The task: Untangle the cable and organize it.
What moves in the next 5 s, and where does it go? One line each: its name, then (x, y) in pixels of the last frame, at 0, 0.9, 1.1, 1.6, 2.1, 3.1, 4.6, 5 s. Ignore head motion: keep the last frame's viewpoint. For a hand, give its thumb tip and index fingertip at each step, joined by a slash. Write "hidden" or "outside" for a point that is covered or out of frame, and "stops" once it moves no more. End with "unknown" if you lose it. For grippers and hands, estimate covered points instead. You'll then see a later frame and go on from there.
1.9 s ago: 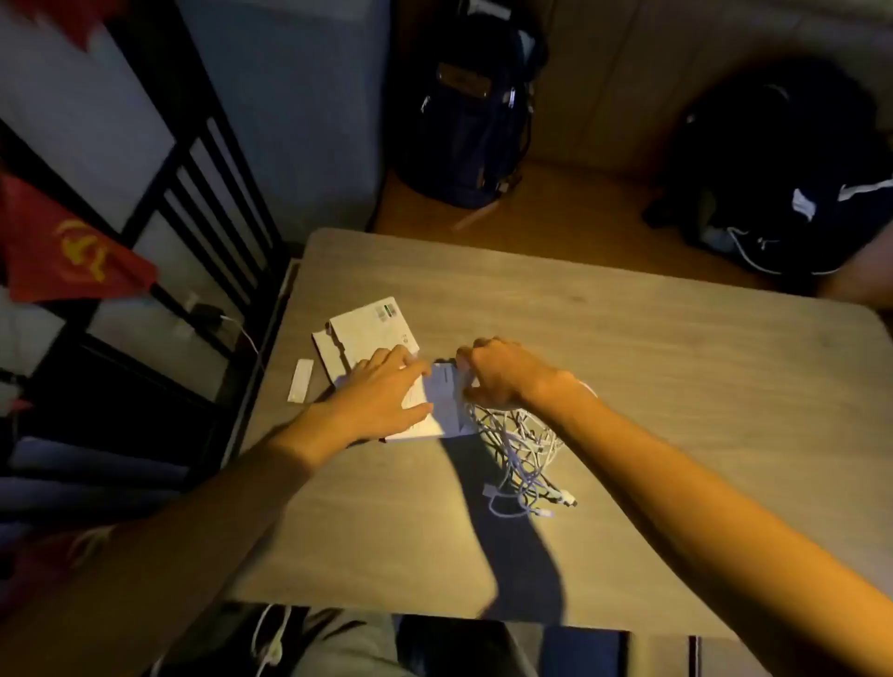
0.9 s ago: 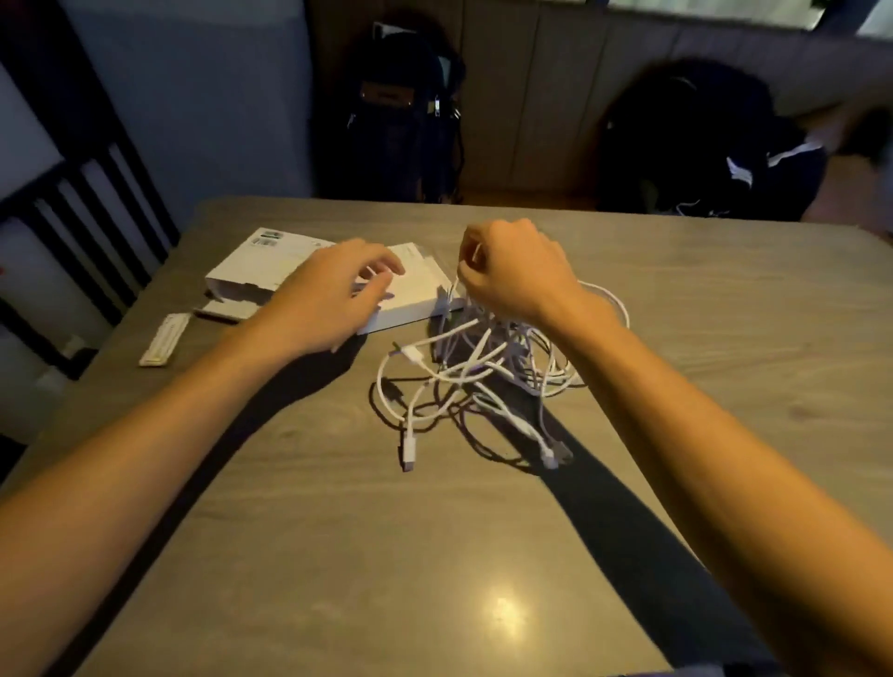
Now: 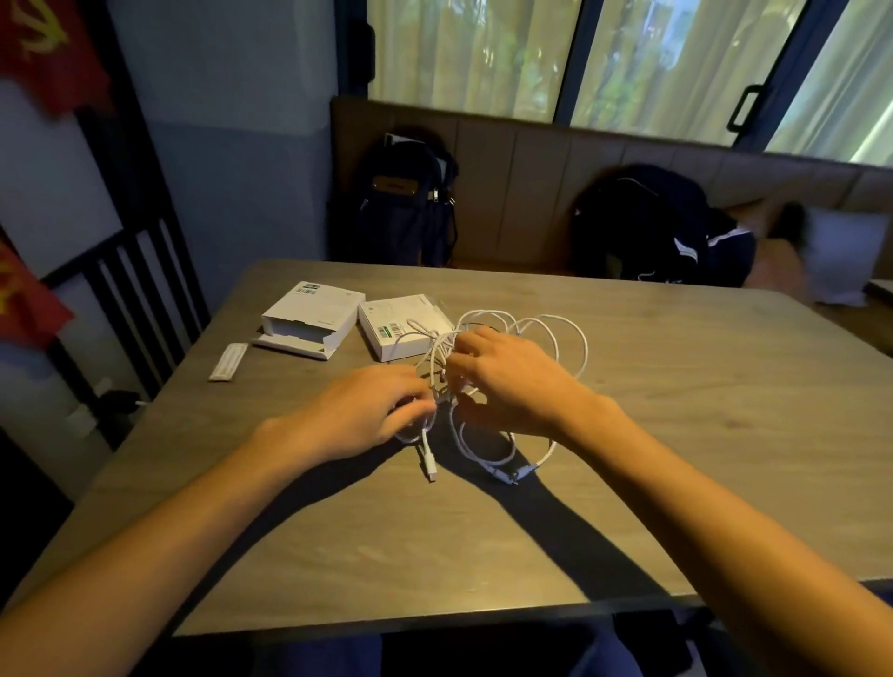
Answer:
white charging cable: hidden (456, 282) (454, 283) (453, 280) (438, 297) (457, 271) (464, 280) (468, 274)
left hand: (436, 408)/(433, 413) (346, 236)/(361, 255) (318, 238)/(338, 252) (385, 249)/(406, 260) (432, 216)/(454, 239) (463, 231)/(486, 237) (454, 249)/(417, 292) (477, 294)/(467, 315)
right hand: (452, 399)/(449, 377) (550, 330)/(542, 333) (558, 336)/(561, 334) (433, 309)/(450, 302) (411, 319)/(423, 327) (459, 340)/(457, 318) (489, 265)/(488, 260) (492, 260)/(495, 256)

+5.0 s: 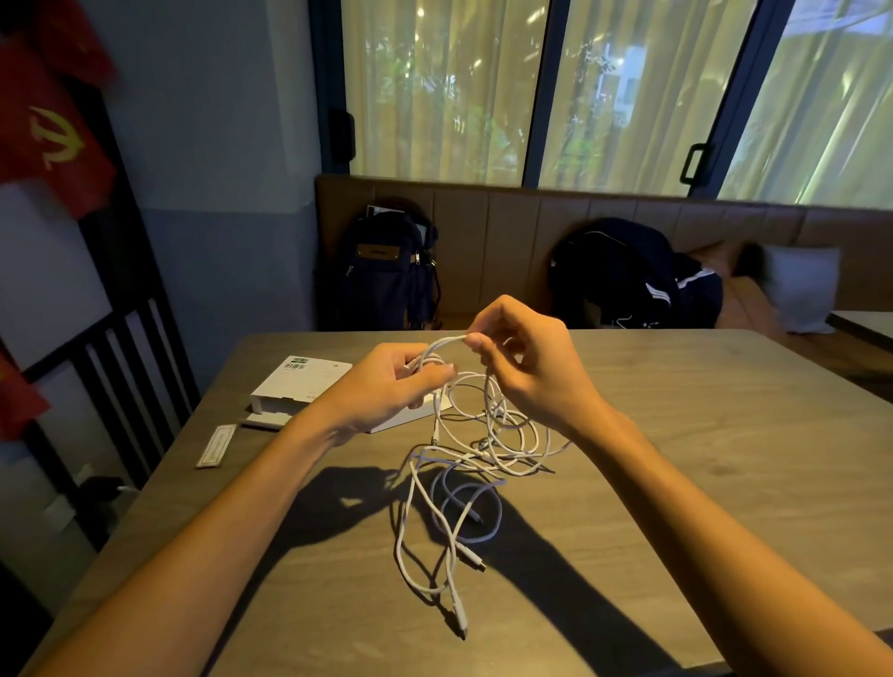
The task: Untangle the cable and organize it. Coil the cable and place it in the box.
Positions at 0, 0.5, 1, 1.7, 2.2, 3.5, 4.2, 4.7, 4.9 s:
white charging cable: (446, 352) (446, 334) (441, 357) (485, 305) (493, 324) (446, 310) (451, 334) (427, 299) (423, 290)
left hand: (456, 369)/(448, 389) (443, 354)/(454, 369) (422, 314)/(454, 371) (411, 337)/(416, 369) (354, 313)/(363, 340) (421, 287)/(427, 319) (451, 331)/(454, 341) (387, 264)/(429, 272) (407, 270)/(440, 256)
right hand: (467, 338)/(470, 334) (504, 308)/(498, 306) (482, 355)/(458, 340) (565, 276)/(544, 284) (594, 303)/(588, 314) (447, 312)/(439, 282) (455, 318)/(435, 308) (458, 306)/(448, 350) (431, 384)/(425, 401)

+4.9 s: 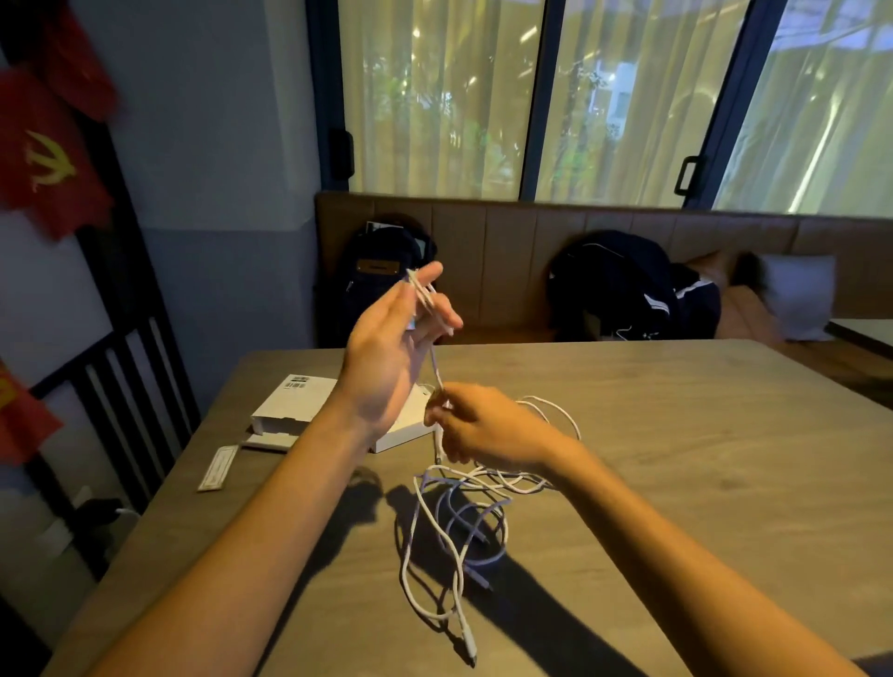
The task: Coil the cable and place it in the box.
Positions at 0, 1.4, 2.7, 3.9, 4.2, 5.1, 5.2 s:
white charging cable: (426, 310) (403, 323) (412, 333) (439, 340) (437, 344) (418, 333) (421, 334)
left hand: (410, 291)/(442, 276) (388, 296)/(403, 316) (389, 308)/(417, 324) (426, 318)/(441, 329) (422, 319)/(437, 328) (395, 307)/(420, 314) (398, 308)/(425, 313)
right hand: (435, 404)/(429, 421) (434, 306)/(428, 309) (404, 328)/(422, 324) (429, 336)/(433, 325) (423, 351)/(417, 338) (440, 332)/(425, 343) (443, 340)/(427, 349)

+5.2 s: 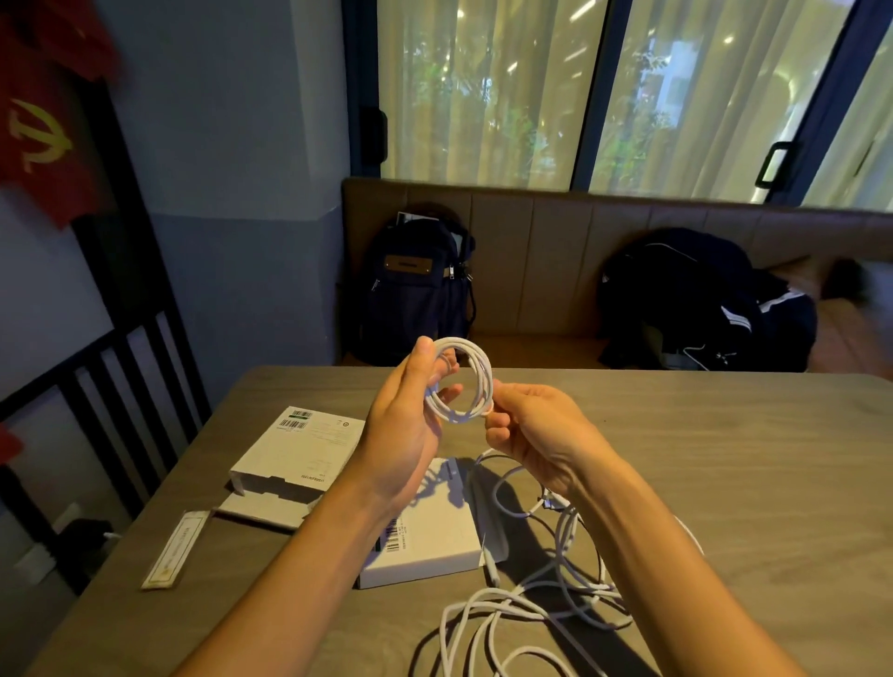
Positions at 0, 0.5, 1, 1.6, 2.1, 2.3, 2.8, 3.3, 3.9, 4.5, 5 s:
white charging cable: (459, 378) (421, 349) (418, 351) (452, 363) (466, 374) (462, 376) (465, 374) (465, 376) (454, 416) (466, 459) (502, 403)
flat white cardboard box with barcode: (424, 522) (424, 522) (424, 522) (424, 522) (424, 522) (424, 522) (424, 522) (424, 522) (424, 522) (425, 530) (433, 478)
left hand: (428, 345)/(466, 348) (381, 318)/(407, 353) (394, 327)/(442, 336) (436, 339)/(476, 349) (433, 343)/(453, 386) (434, 341)/(460, 378) (433, 342)/(473, 334) (438, 362)/(455, 337) (433, 419)/(440, 392) (462, 553)/(443, 441) (471, 504)/(441, 398)
right hand: (489, 384)/(466, 398) (460, 424)/(443, 438) (452, 402)/(442, 381) (459, 382)/(464, 419) (468, 364)/(491, 368) (481, 361)/(462, 359) (481, 364)/(464, 361) (486, 362)/(470, 358) (469, 391)/(457, 385) (460, 430)/(453, 411) (516, 367)/(507, 364)

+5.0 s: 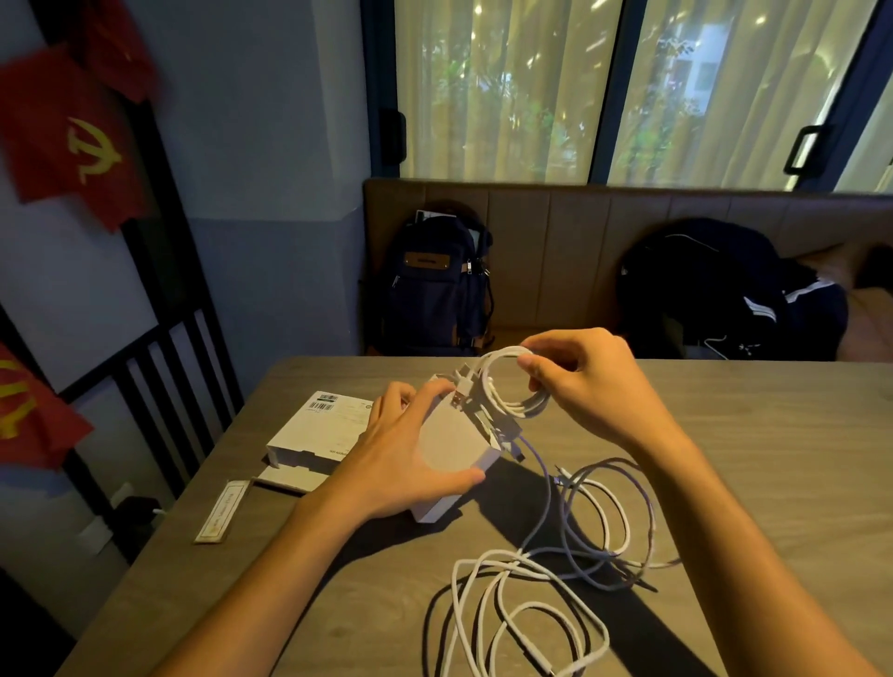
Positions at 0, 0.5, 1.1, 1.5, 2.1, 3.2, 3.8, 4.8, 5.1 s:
white charging cable: (511, 382) (493, 387) (484, 376) (474, 377) hidden hidden hidden hidden hidden
white charging cable: (522, 611) (522, 611) (522, 611) (522, 611) (522, 611) (524, 608) (521, 604) (451, 387) (438, 380)
flat white cardboard box with barcode: (446, 449) (458, 432) (455, 431) (447, 416) (452, 421) (434, 488) (414, 465) stops
left hand: (482, 475)/(455, 379) (493, 485)/(464, 345) (498, 489)/(473, 346) (492, 470)/(459, 332) (487, 475)/(458, 340) (457, 525)/(460, 434) (465, 383)/(493, 419) (435, 373)/(466, 412) (415, 344)/(452, 334)
right hand: (523, 349)/(515, 347) (496, 353)/(493, 336) (499, 360)/(493, 361) (480, 391)/(469, 367) (499, 411)/(493, 379) (573, 330)/(553, 309) (502, 383)/(472, 378) (468, 382)/(471, 403) (432, 459)/(424, 445)

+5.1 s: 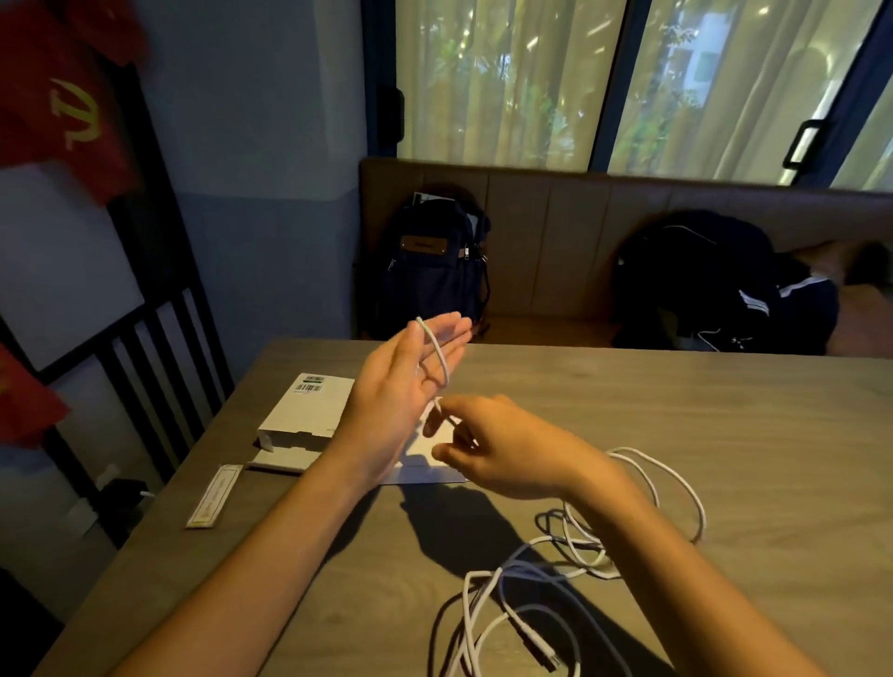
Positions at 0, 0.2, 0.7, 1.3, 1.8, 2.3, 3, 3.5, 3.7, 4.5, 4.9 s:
white charging cable: (440, 366) (440, 388) (442, 357) (429, 386) (442, 353) (457, 419) (397, 371) (382, 342) (392, 349) (437, 347) (436, 347)
white charging cable: (607, 523) (607, 523) (607, 523) (580, 503) (559, 534) (537, 530) (561, 501) (571, 522) (563, 550) stops
left hand: (419, 327)/(456, 318) (431, 357)/(457, 370) (423, 322)/(482, 311) (435, 353)/(446, 408) (430, 327)/(465, 313) (454, 395)/(441, 440) (435, 379)/(423, 400) (403, 325)/(364, 374) (416, 323)/(380, 376) (419, 317)/(463, 324) (449, 352)/(472, 345)
right hand: (434, 445)/(425, 431) (464, 390)/(458, 390) (435, 416)/(432, 427) (473, 358)/(465, 356) (444, 428)/(430, 421) (452, 423)/(453, 428) (468, 380)/(473, 389) (542, 359)/(514, 355) (557, 376)/(511, 374) (457, 384)/(448, 375) (457, 437)/(442, 423)

